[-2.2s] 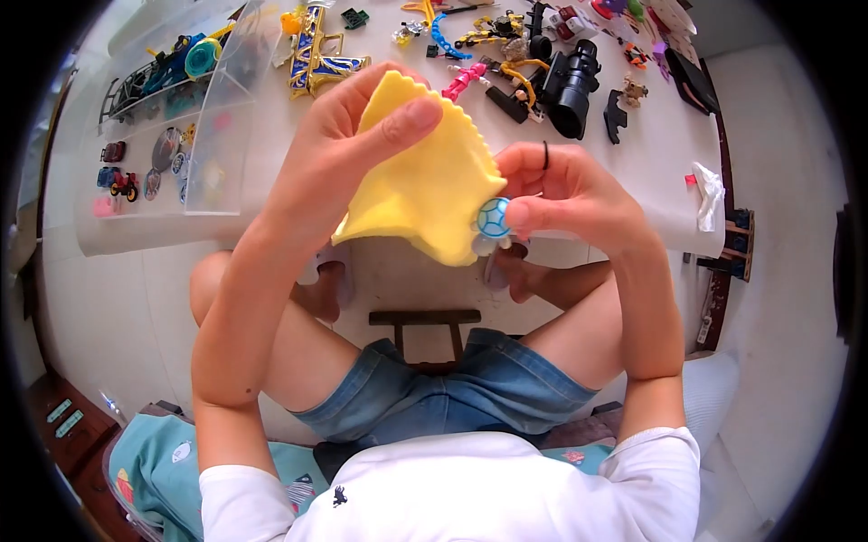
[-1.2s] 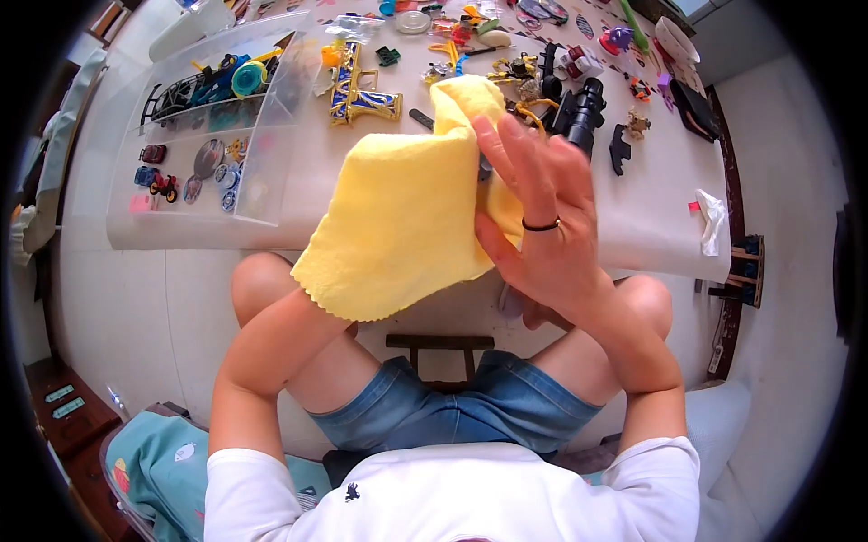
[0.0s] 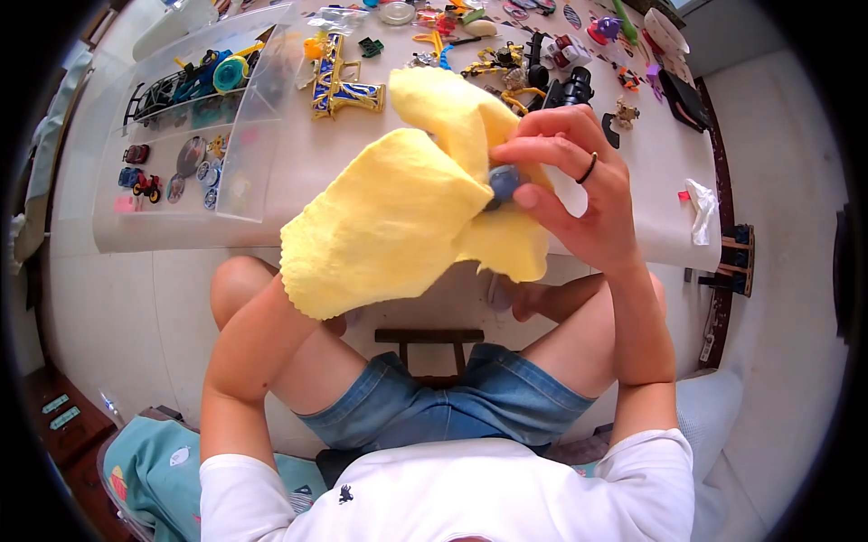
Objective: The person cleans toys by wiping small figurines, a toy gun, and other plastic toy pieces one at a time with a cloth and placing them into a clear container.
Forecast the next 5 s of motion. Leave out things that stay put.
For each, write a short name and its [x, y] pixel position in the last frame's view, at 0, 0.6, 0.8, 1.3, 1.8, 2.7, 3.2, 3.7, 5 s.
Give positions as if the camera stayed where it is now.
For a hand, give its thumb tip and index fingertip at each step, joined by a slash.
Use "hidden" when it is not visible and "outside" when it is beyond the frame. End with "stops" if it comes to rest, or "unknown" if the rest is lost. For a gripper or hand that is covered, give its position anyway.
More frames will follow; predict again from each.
yellow cloth: [407, 203] [404, 214] [405, 213] [386, 228] [357, 225] [444, 281] [433, 290] [382, 232] [433, 199]
blue toy turtle: [502, 184] [501, 165] [499, 175] [497, 169] [520, 70] [250, 159] stops
yellow-headed minifigure: hidden hidden hidden hidden hidden hidden hidden [437, 61] [517, 163]
left hand: [441, 237]/[449, 173] [470, 234]/[472, 174] [475, 219]/[479, 172] [453, 182]/[471, 142] [363, 217]/[419, 193] [498, 276]/[516, 272] [502, 278]/[515, 283] [436, 232]/[458, 186] [469, 204]/[475, 171]
right hand: [512, 188]/[514, 158] [499, 182]/[496, 147] [494, 186]/[493, 154] [488, 191]/[493, 149] [501, 49]/[517, 35] outside [411, 54]/[406, 43] [447, 82]/[450, 49] [530, 178]/[530, 133]

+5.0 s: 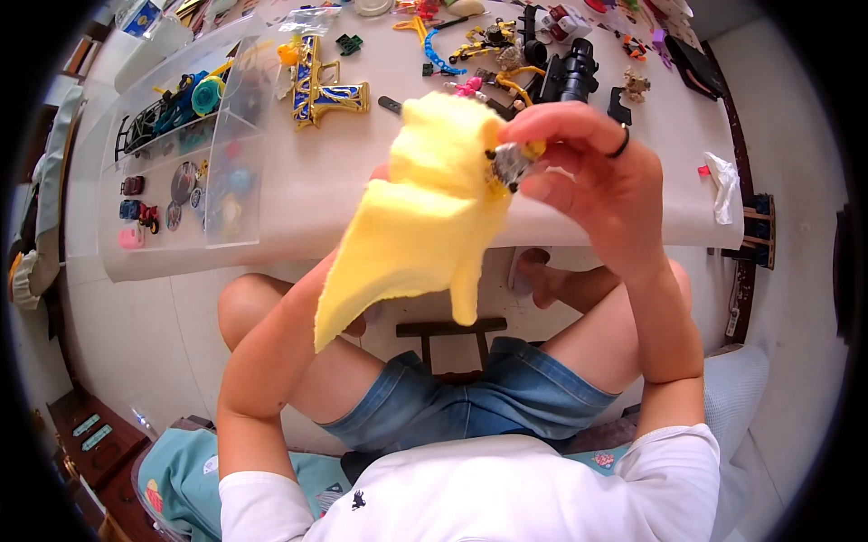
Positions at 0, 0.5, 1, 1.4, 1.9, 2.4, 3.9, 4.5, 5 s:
yellow cloth: [423, 210] [420, 192] [419, 191] [420, 186] [419, 188] [419, 184] [424, 221] [356, 228] [407, 190]
yellow-headed minifigure: [513, 163] [498, 194] [489, 170] [493, 189] [504, 170] [493, 177] [517, 181] [519, 224] [497, 223]
left hand: [462, 213]/[469, 171] [461, 206]/[462, 161] [455, 194]/[456, 155] [455, 209]/[468, 167] [450, 189]/[462, 153] [447, 190]/[455, 153] [448, 213]/[435, 145] [432, 281]/[423, 205] [459, 248]/[435, 170]
right hand: [527, 184]/[521, 129] [511, 205]/[495, 157] [488, 211]/[480, 127] [488, 247]/[472, 136] [510, 213]/[495, 123] [506, 220]/[485, 140] [501, 251]/[490, 129] [512, 306]/[503, 142] [500, 271]/[483, 162]

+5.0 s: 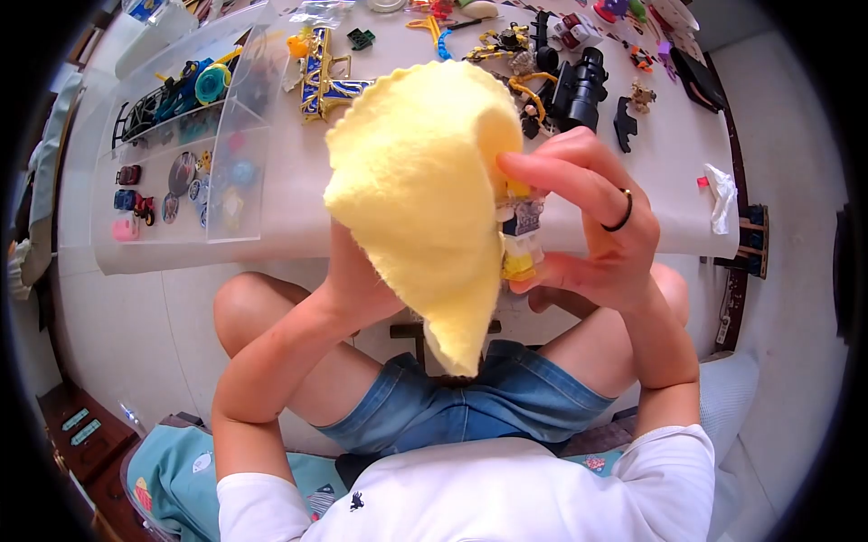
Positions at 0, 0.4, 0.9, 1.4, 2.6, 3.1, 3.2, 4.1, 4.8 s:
yellow cloth: [427, 190] [412, 190] [418, 164] [434, 184] [429, 212] [435, 200] [440, 197] [464, 197] [471, 210]
yellow-headed minifigure: [519, 228] [518, 214] [584, 146] [544, 183] [509, 230] [519, 204] [520, 202] [497, 172] [520, 194]
left hand: [476, 251]/[457, 171] [460, 241]/[444, 173] [426, 179]/[393, 117] [466, 217]/[442, 155] [455, 249]/[453, 174] [462, 207]/[458, 153] [455, 194]/[453, 148] [488, 204]/[463, 133] [491, 201]/[493, 151]
right hand: [522, 275]/[514, 167] [522, 266]/[508, 150] [602, 163]/[558, 118] [565, 182]/[532, 143] [520, 257]/[519, 201] [531, 208]/[524, 178] [530, 211]/[527, 184] [577, 160]/[560, 146] [519, 226]/[521, 169]

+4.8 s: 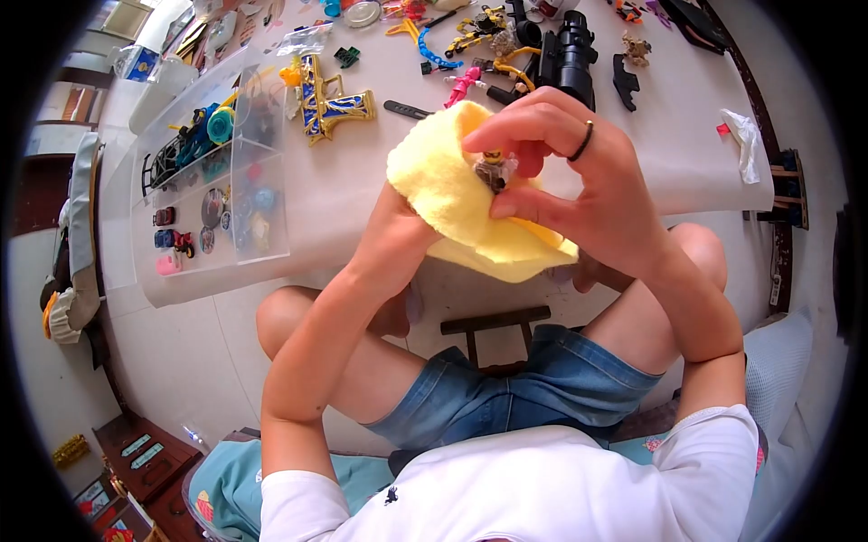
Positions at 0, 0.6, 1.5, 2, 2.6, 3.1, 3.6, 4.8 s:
yellow cloth: [458, 196] [465, 218] [481, 277] [491, 284] [457, 324] [440, 331] [494, 297] [595, 458]
yellow-headed minifigure: [492, 171] [504, 174] [111, 243] [138, 254] [161, 263] [163, 264] [170, 261] [170, 261]
left hand: [471, 184]/[473, 136] [478, 210]/[478, 161] [487, 271]/[501, 237] [502, 283]/[505, 255] [485, 271]/[498, 229] [466, 280]/[484, 222] [507, 291]/[527, 255] [543, 500]/[598, 474]
right hand: [500, 203]/[482, 146] [502, 198]/[481, 157] [108, 241]/[91, 240] [179, 257]/[174, 265] [164, 261]/[159, 265] [166, 262]/[161, 266] [152, 169]/[137, 179] [704, 493]/[708, 501]

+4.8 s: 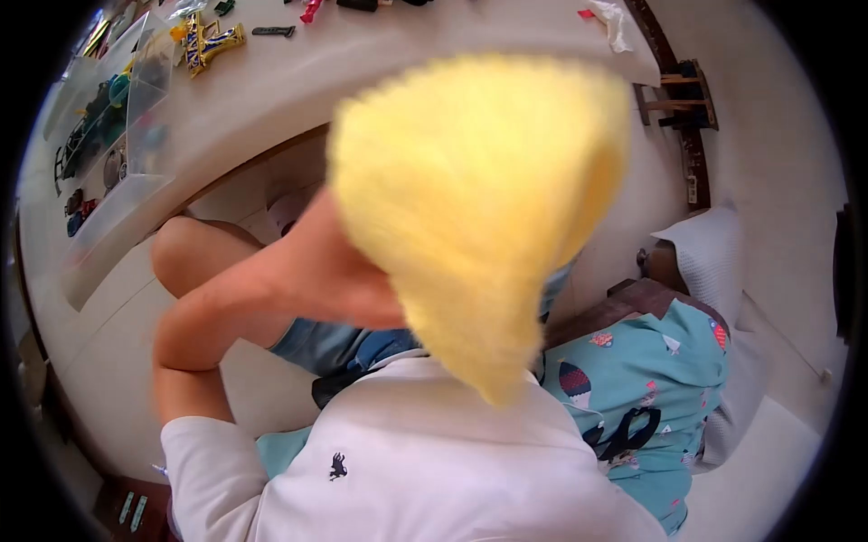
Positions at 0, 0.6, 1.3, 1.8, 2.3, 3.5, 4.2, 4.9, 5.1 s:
yellow cloth: [477, 196] [428, 356] [353, 224] [390, 255] [196, 293] [360, 100] [373, 125] [304, 124] [317, 131]
left hand: [446, 300]/[491, 213] [498, 315]/[535, 258] [545, 257]/[567, 226] [544, 271]/[564, 237] [434, 265]/[473, 204] [333, 77]/[385, 110] [346, 75]/[406, 107] [284, 75]/[338, 89] [292, 85]/[349, 94]
right hand: [676, 374]/[683, 381] [592, 472]/[597, 482] [578, 477]/[581, 479] [594, 467]/[606, 464] [739, 217]/[756, 198] outside outside outside outside

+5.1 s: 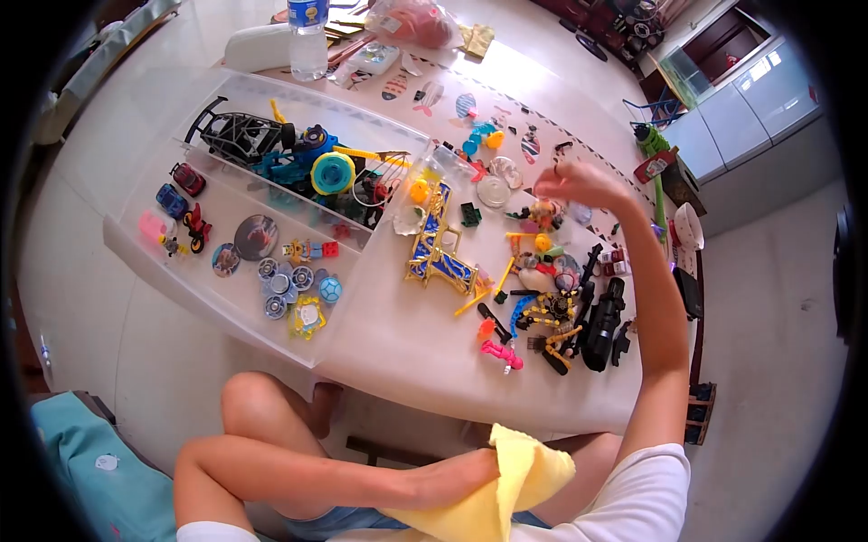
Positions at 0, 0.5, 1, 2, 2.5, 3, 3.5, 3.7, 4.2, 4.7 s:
yellow cloth: [502, 488] [493, 455] [481, 475] [501, 465] [512, 499] [486, 488] [498, 472] [514, 426] [542, 352] [503, 312]
gold and blue toy gun: [433, 249] [433, 249] [433, 249] [433, 249] [433, 249] [433, 248] [573, 253] [630, 325] [507, 380] [457, 398]
translucent teal plastic piece: [475, 141] [475, 141] [491, 181] [489, 205] stops
left hand: [516, 457]/[525, 461] [485, 421]/[497, 431] [486, 442]/[500, 451] [514, 431]/[524, 448] [524, 494]/[539, 488] [507, 470]/[520, 474] [521, 460]/[544, 443] [527, 405]/[561, 381] [521, 342]/[553, 338] [480, 340]/[516, 330]
right hand: [535, 177]/[541, 178] [440, 77]/[450, 80] [481, 160]/[482, 154] [550, 151]/[552, 134] [539, 251]/[535, 232] [461, 290]/[469, 263] [617, 291]/[570, 301] [619, 390]/[611, 355] [529, 417]/[548, 386] [476, 454]/[513, 413]

